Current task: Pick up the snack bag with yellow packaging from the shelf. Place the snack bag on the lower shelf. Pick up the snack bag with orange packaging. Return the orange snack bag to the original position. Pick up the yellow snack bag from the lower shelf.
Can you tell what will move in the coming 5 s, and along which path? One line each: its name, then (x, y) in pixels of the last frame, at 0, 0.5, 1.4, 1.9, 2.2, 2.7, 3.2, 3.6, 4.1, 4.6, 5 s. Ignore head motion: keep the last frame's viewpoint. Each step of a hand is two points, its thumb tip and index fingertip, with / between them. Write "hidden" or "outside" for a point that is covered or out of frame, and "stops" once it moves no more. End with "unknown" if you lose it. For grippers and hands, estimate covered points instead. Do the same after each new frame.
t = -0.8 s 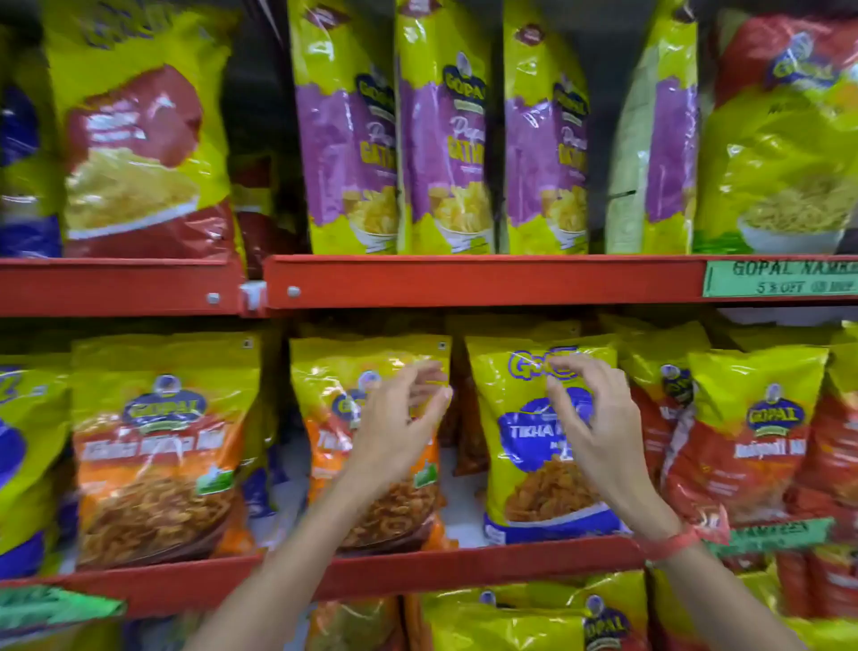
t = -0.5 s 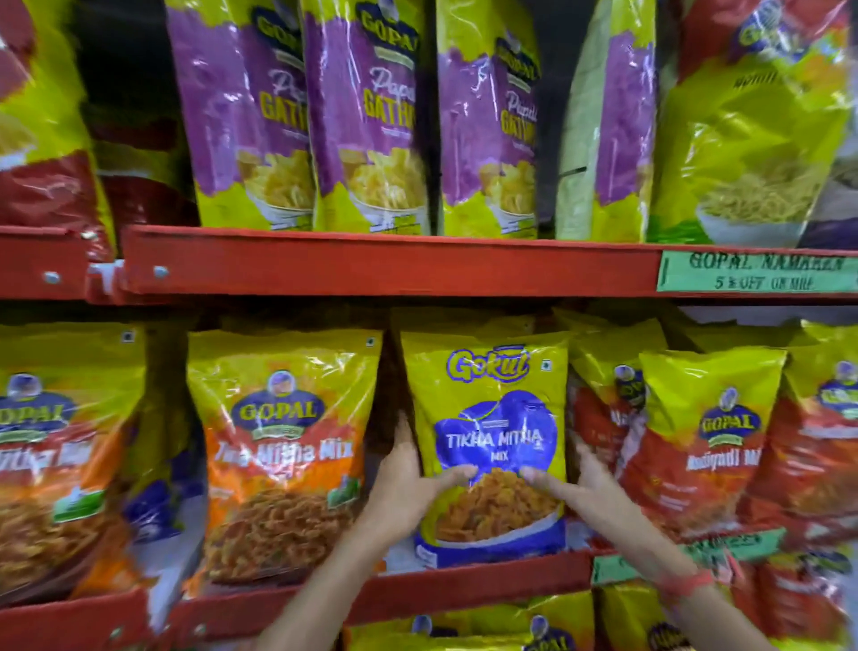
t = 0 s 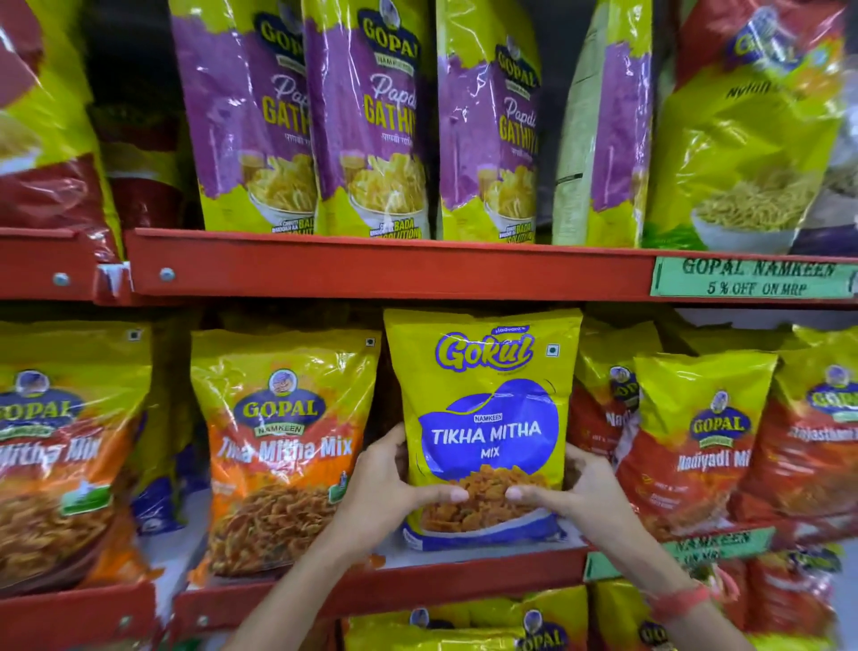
yellow and blue Gokul Tikha Mitha Mix bag: (483, 430) (317, 570) outside outside outside outside outside outside outside outside outside
orange and yellow Gopal Tikha Mitha Mix bag: (44, 458) (44, 458) (44, 458) (44, 458) (44, 458) (34, 454) (242, 452) (477, 424) (484, 432) (466, 436) (466, 436)
left hand: (469, 500)/(445, 431) outside/(287, 558) outside outside outside outside (125, 599)/(131, 512) (435, 509)/(422, 463) (436, 503)/(408, 451) outside/(169, 640) outside
right hand: (511, 501)/(514, 454) outside/(391, 599) outside outside/(112, 636) (55, 584)/(127, 505) (12, 564)/(50, 501) (235, 589)/(280, 519) (518, 509)/(516, 456) (499, 472)/(539, 412) outside outside

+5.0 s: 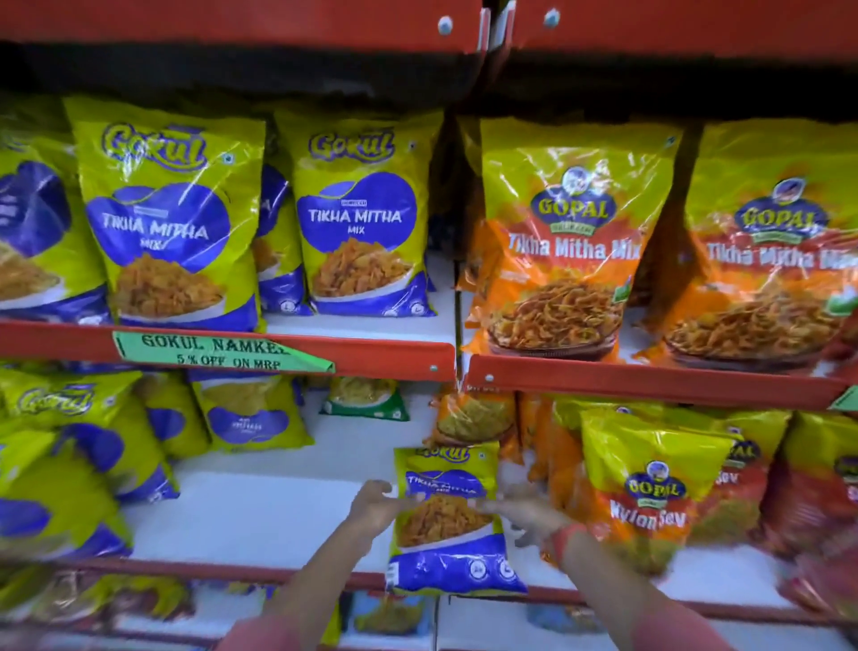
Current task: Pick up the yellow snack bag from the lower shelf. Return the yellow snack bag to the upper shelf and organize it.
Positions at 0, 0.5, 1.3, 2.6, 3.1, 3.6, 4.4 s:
yellow and blue Gokul Tikha Mitha Mix bag: (449, 517) (439, 521) (378, 292) (349, 221) (358, 230) (367, 235) (367, 235)
left hand: (428, 496)/(392, 493) (416, 573)/(406, 544) (334, 400)/(314, 326) (268, 158)/(243, 118) (347, 245)/(319, 188) (679, 197)/(670, 156) (736, 178)/(709, 164)
right hand: (463, 508)/(486, 507) (468, 563)/(479, 528) (433, 390)/(450, 318) (407, 174)/(445, 128) (375, 259)/(403, 198) (817, 209)/(853, 150) outside

